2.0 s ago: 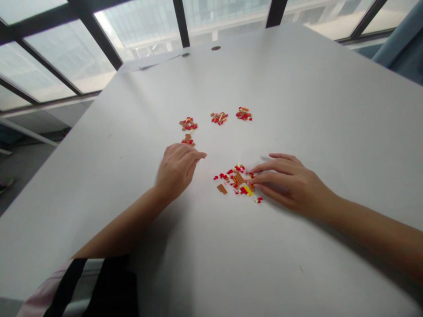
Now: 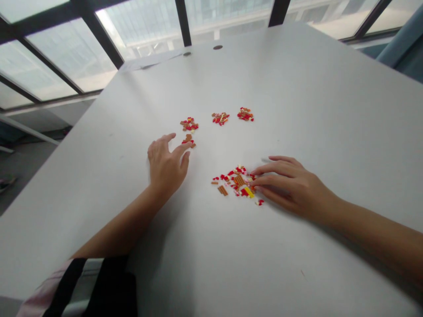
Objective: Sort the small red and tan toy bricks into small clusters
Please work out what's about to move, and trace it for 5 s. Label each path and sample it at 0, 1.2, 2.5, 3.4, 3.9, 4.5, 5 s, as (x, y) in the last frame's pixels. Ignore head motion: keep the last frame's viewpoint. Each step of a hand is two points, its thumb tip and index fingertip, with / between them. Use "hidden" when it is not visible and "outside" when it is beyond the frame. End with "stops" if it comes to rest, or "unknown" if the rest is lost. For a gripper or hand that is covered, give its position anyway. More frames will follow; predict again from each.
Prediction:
tiny tan brick: hidden hidden (225, 179) (225, 165) (218, 136) stops
left hand: (185, 151)/(191, 146) (189, 153)/(194, 148) (223, 214)/(221, 167) (224, 211)/(222, 168) (219, 205)/(217, 169) stops
right hand: (258, 185)/(252, 187) (259, 185)/(252, 186) (228, 179)/(227, 179) (228, 161)/(225, 164) (221, 135)/(220, 136) (231, 184)/(234, 185) (239, 185)/(238, 185)

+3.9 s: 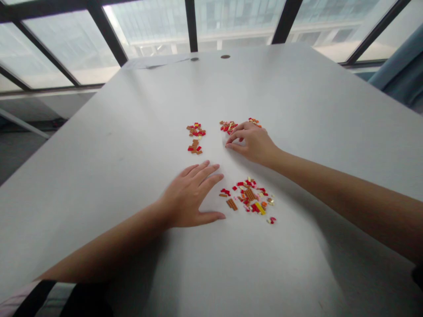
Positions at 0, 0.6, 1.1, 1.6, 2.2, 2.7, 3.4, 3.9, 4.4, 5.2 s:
tiny reddish-tan brick: hidden hidden (244, 195) (242, 192) (228, 146) stops
tiny white brick: hidden hidden hidden hidden hidden hidden (234, 197) (242, 159) (228, 145) (227, 146)
right hand: (227, 144)/(226, 145) (239, 197)/(242, 198) (246, 197)/(244, 197) (243, 191)/(243, 193) (230, 146)/(227, 146) (227, 145)/(224, 143) (238, 197)/(233, 201) (243, 159)/(241, 161) (230, 145)/(227, 144) (241, 171)/(235, 171)

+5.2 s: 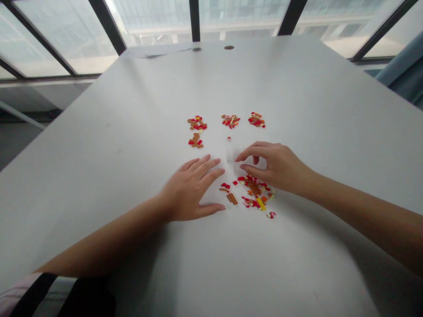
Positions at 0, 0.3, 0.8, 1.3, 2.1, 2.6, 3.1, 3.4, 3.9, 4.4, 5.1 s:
tiny red brick: hidden hidden hidden hidden (241, 197) (240, 193) (243, 152) (229, 139) stops
tiny pale brick: hidden hidden hidden hidden hidden hidden hidden hidden hidden (249, 190) (231, 140)
right hand: (242, 166)/(235, 166) (246, 187)/(240, 189) (248, 200)/(246, 204) (249, 198)/(244, 201) (244, 195)/(241, 201) (244, 191)/(243, 196) (245, 152)/(244, 156) (232, 139)/(229, 142) (241, 162)/(240, 166) (249, 189)/(251, 194) (235, 140)/(231, 142)

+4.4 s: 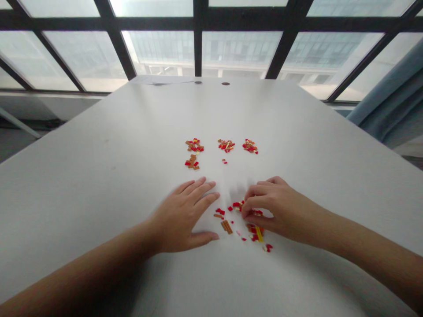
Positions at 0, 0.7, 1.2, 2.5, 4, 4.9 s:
tiny pale brick: (243, 217) (227, 164) (231, 174) hidden hidden hidden
right hand: (244, 216)/(246, 222) (230, 164)/(226, 165) (232, 175)/(231, 177) (242, 195)/(243, 198) (249, 231)/(248, 240) (241, 227)/(238, 230)

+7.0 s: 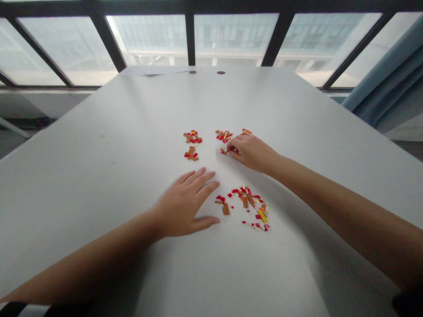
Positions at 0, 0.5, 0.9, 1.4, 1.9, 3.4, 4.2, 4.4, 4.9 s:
right hand: (230, 149)/(228, 153) (230, 148)/(225, 147) (234, 151)/(226, 148) (249, 176)/(237, 182) (246, 191)/(242, 195) (241, 187)/(240, 192) (242, 191)/(244, 193) (246, 190)/(247, 194) (245, 191)/(249, 193)

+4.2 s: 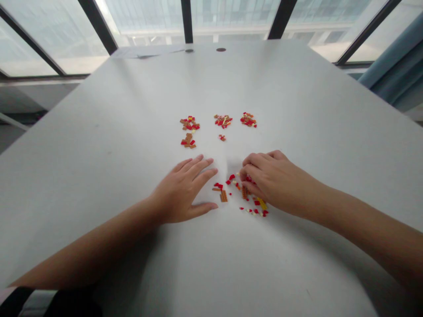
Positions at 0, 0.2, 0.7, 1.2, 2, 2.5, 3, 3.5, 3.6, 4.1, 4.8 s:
pinch of tiny red and tan bricks: (243, 179) (244, 178) (245, 177) (246, 176) (243, 174) (231, 132) (227, 134) (227, 129) (225, 129) (224, 129) (226, 134)
right hand: (241, 178)/(243, 180) (246, 177)/(247, 180) (245, 177)/(249, 179) (247, 174)/(247, 177) (242, 173)/(245, 175) (232, 133)/(230, 135) (229, 135)/(229, 138) (229, 130)/(224, 132) (228, 130)/(223, 132) (225, 129)/(220, 131) (228, 133)/(223, 134)

